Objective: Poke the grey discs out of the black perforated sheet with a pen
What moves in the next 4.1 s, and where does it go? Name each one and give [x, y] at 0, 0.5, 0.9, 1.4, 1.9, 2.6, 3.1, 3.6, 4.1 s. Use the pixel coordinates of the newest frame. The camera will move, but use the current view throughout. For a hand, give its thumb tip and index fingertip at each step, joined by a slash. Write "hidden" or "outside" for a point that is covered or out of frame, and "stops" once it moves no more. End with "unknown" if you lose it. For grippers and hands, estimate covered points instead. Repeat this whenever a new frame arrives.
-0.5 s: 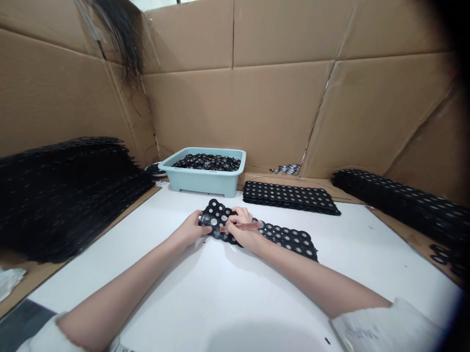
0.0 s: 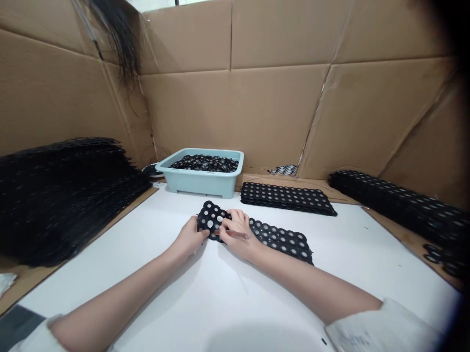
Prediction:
reddish-pink pen: [234, 234] [235, 234] [235, 230] [231, 234] [237, 223] [242, 222] [241, 224] [242, 221] [244, 219]
left hand: [208, 230]/[206, 222] [209, 229]/[205, 221] [208, 229]/[205, 221] [210, 231]/[207, 222] [208, 226]/[209, 223] [214, 228]/[213, 218] [215, 232]/[209, 232] stops
right hand: [221, 226]/[222, 234] [220, 226]/[222, 236] [221, 226]/[222, 236] [219, 227]/[222, 235] [225, 222]/[229, 230] [229, 218]/[232, 226] [228, 220]/[230, 229] [229, 220]/[231, 229] [231, 219]/[235, 227]

